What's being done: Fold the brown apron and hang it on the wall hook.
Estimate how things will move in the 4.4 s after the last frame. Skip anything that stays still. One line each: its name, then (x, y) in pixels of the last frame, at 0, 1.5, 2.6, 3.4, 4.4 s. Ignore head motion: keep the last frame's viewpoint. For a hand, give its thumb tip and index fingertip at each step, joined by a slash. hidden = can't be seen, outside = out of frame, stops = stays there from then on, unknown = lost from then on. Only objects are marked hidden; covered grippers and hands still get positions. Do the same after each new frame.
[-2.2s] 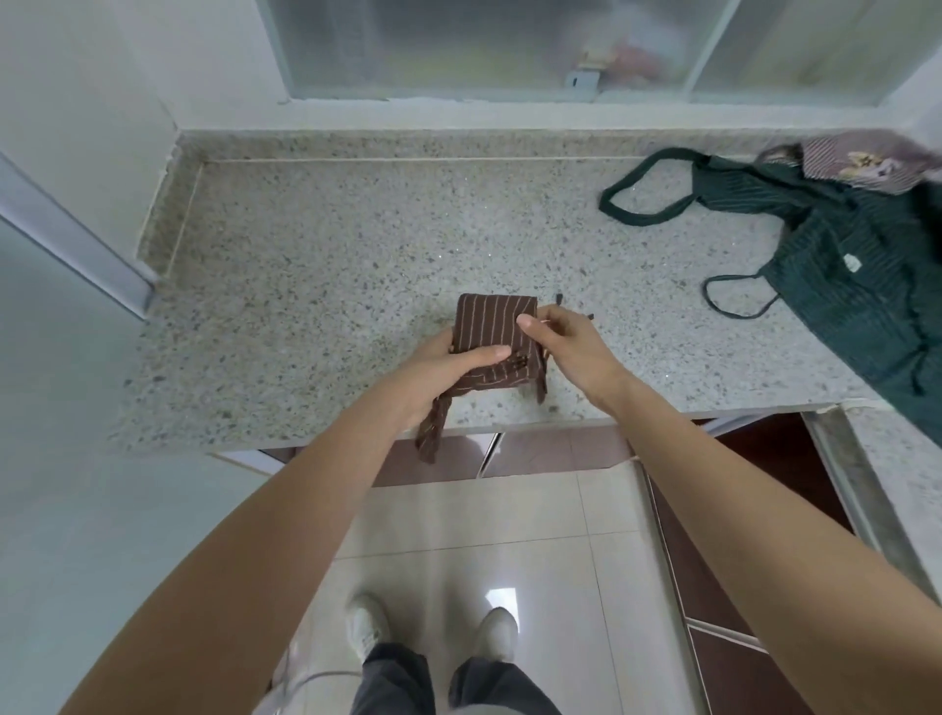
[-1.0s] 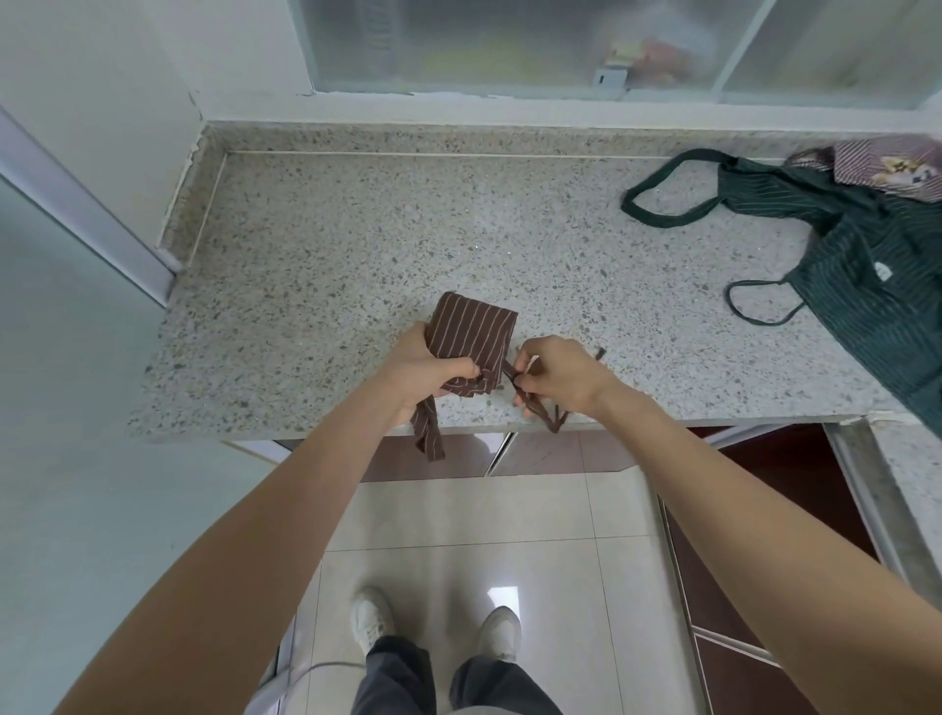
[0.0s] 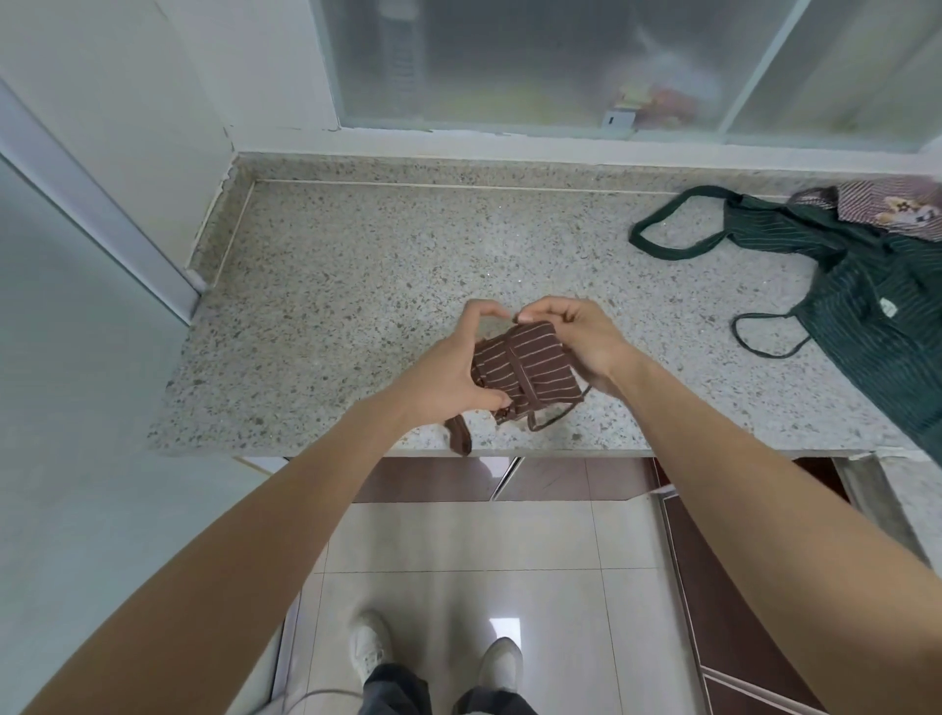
brown striped apron: (524, 370) (490, 354) (455, 366) (417, 388) (420, 396)
left hand: (510, 403)/(515, 319) (486, 383)/(480, 370) (453, 376)/(452, 368) (452, 396)/(459, 388) (458, 389)/(459, 395)
right hand: (519, 321)/(515, 321) (502, 378)/(497, 388) (492, 388)/(487, 400) (469, 406)/(466, 411) (452, 379)/(451, 388)

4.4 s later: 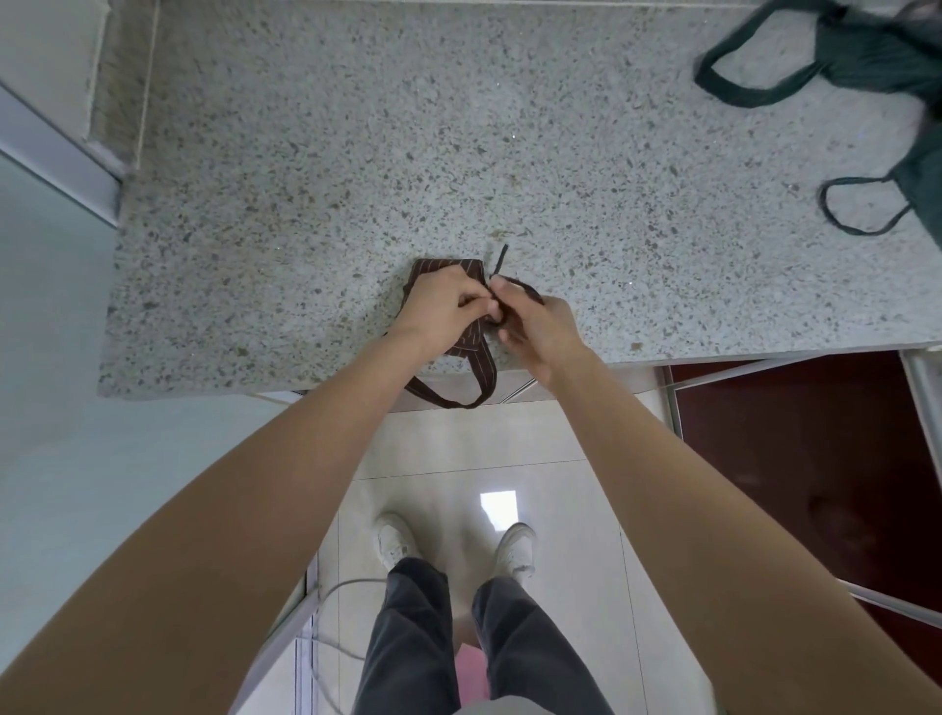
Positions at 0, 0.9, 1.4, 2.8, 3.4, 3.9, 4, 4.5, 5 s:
left hand: (498, 298)/(497, 305) (494, 308)/(493, 305) (487, 295)/(492, 314) (480, 281)/(483, 292) (491, 286)/(481, 311) (448, 261)/(459, 281) (454, 256)/(457, 281) (460, 253)/(467, 269) (485, 250)/(481, 258)
right hand: (489, 286)/(489, 298) (499, 312)/(499, 305) (493, 306)/(489, 289) (495, 293)/(493, 283) (516, 289)/(517, 287) (534, 294)/(535, 311) (527, 269)/(529, 283) (488, 264)/(470, 268) (479, 282)/(476, 280)

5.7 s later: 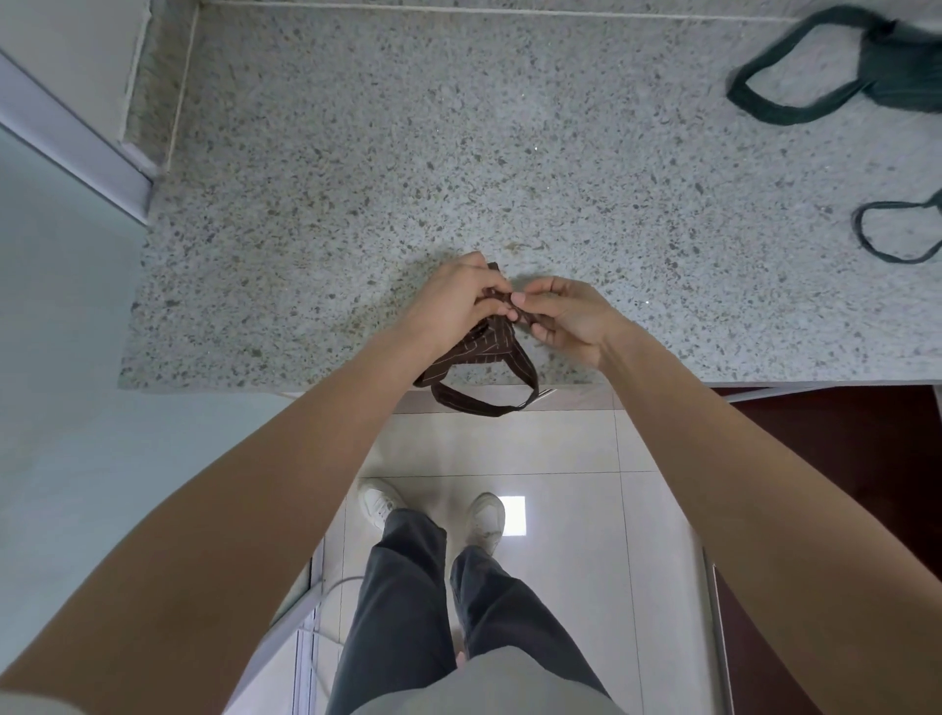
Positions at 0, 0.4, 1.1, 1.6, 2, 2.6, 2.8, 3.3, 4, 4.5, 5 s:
brown striped apron: (478, 336) (483, 337) (473, 336) (481, 333) (484, 329) (479, 326) (467, 314) (460, 307) (409, 340) (520, 256) hidden
left hand: (510, 306)/(513, 291) (510, 288)/(502, 295) (510, 292)/(512, 296) (489, 279)/(494, 287) (478, 269)/(479, 279) (489, 286)/(483, 283) (410, 311)/(426, 280) (424, 341)/(426, 351) (319, 115)/(346, 118) unknown
right hand: (510, 301)/(524, 289) (524, 307)/(527, 297) (515, 296)/(524, 300) (519, 304)/(520, 309) (521, 323)/(520, 326) (519, 336)/(523, 329) (519, 333)/(527, 323) (450, 425)/(458, 363) (519, 148)/(487, 136) outside unknown

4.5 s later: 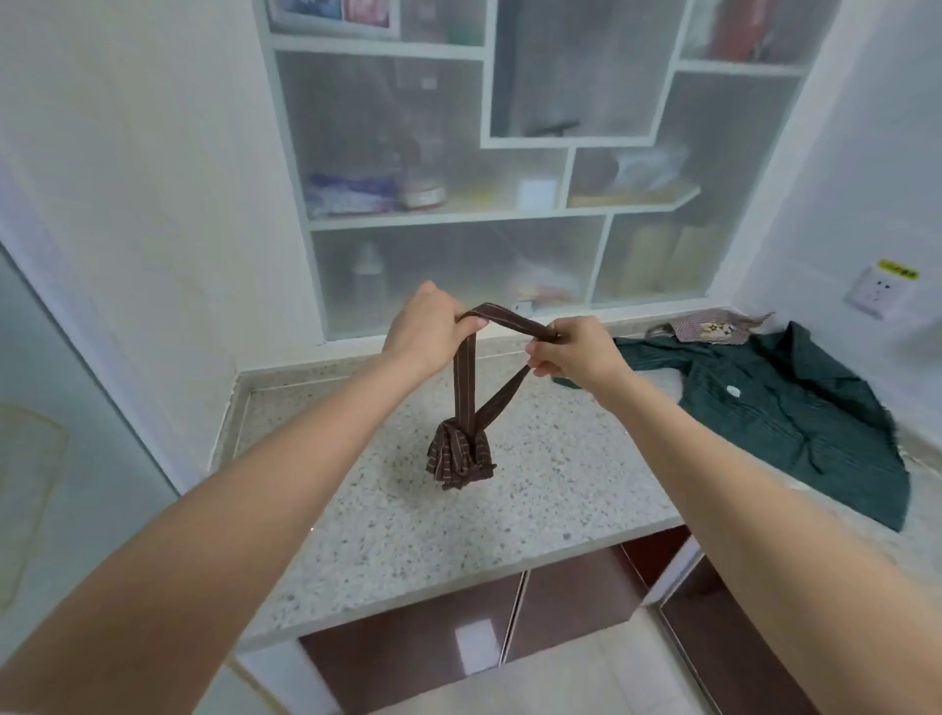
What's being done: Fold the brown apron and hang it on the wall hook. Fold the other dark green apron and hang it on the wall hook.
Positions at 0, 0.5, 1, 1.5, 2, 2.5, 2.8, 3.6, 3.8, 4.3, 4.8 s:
brown striped apron: (461, 448) (760, 429) outside outside outside outside outside outside outside outside outside
left hand: (484, 314)/(456, 342) (829, 217)/(846, 201) outside outside outside outside outside outside outside (880, 286)/(885, 285) (735, 354)/(722, 334)
right hand: (527, 345)/(530, 349) (902, 229)/(909, 229) outside outside outside outside outside outside outside outside (785, 366)/(780, 344)

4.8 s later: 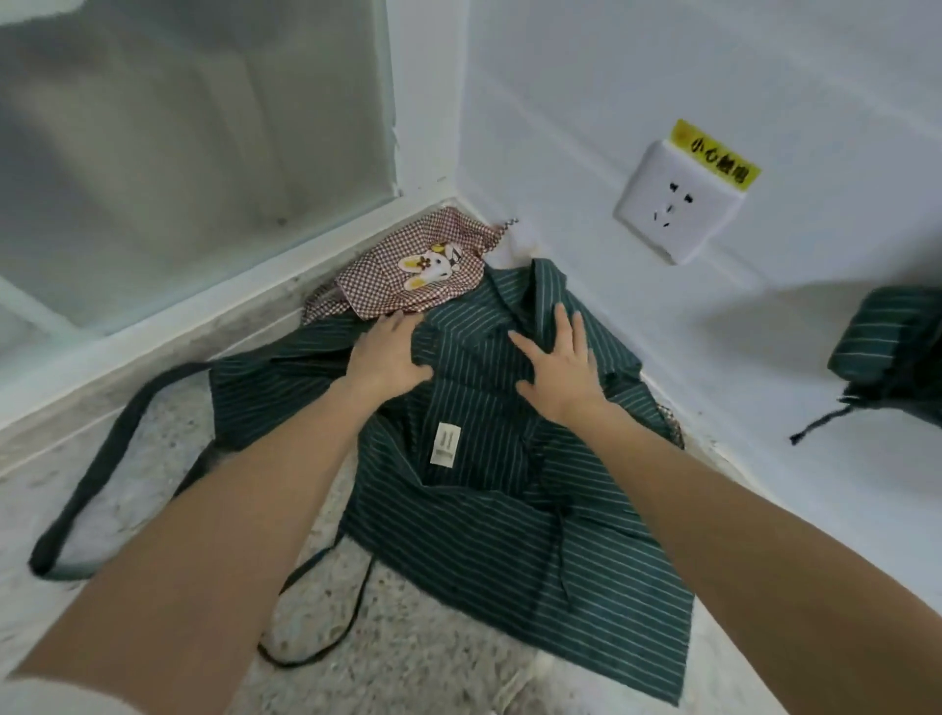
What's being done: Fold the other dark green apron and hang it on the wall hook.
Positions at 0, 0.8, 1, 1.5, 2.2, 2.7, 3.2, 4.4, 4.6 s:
dark green striped apron: (500, 457) (496, 469) (497, 470) (511, 479) (541, 532) (591, 633) hidden hidden hidden
checkered apron with rabbit patch: (417, 267) (417, 267) (417, 267) (442, 242) (519, 285) stops
left hand: (436, 368)/(417, 312) (412, 326)/(416, 309) (418, 319)/(431, 293) (370, 298)/(362, 295) (485, 139)/(468, 76) outside unknown
right hand: (521, 378)/(512, 325) (529, 382)/(519, 358) (525, 340)/(521, 307) (559, 275)/(545, 259) (633, 213)/(609, 240) outside unknown

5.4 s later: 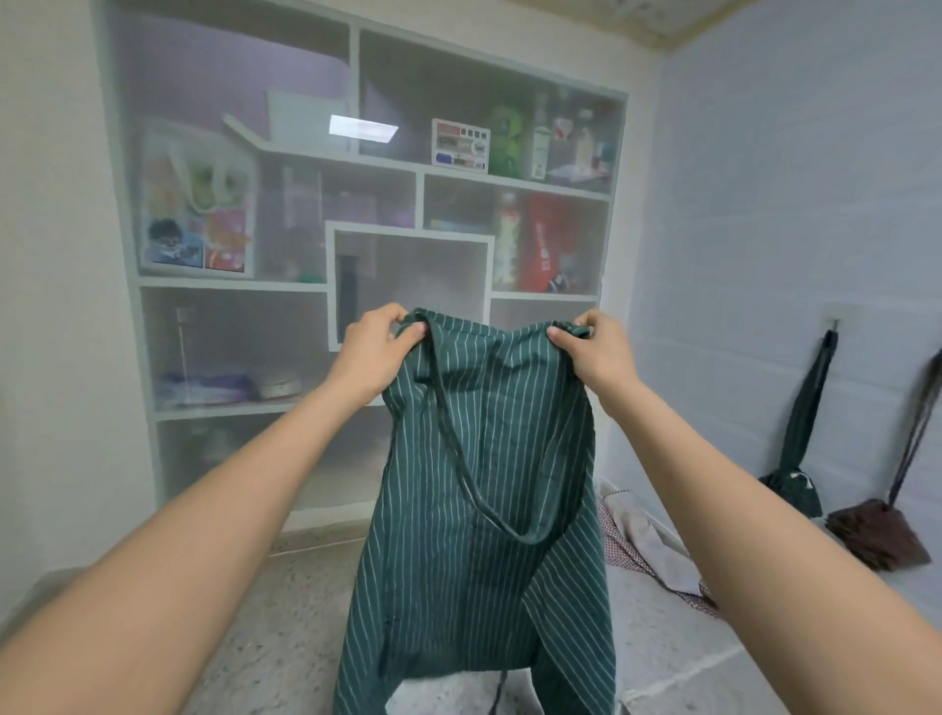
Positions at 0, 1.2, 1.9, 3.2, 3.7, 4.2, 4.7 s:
dark green striped apron: (486, 523) (348, 604) (327, 642) (369, 671) (371, 660) (373, 664) (369, 670)
left hand: (422, 321)/(417, 335) (291, 468)/(291, 474) (306, 553)/(299, 527) (407, 652)/(414, 588) (407, 650)/(416, 587) (405, 650)/(415, 584) (393, 641)/(390, 595)
right hand: (549, 325)/(575, 338) (405, 455)/(409, 460) (366, 541)/(382, 526) (490, 608)/(448, 587) (504, 564)/(502, 570) (505, 564)/(482, 558) (407, 614)/(392, 590)

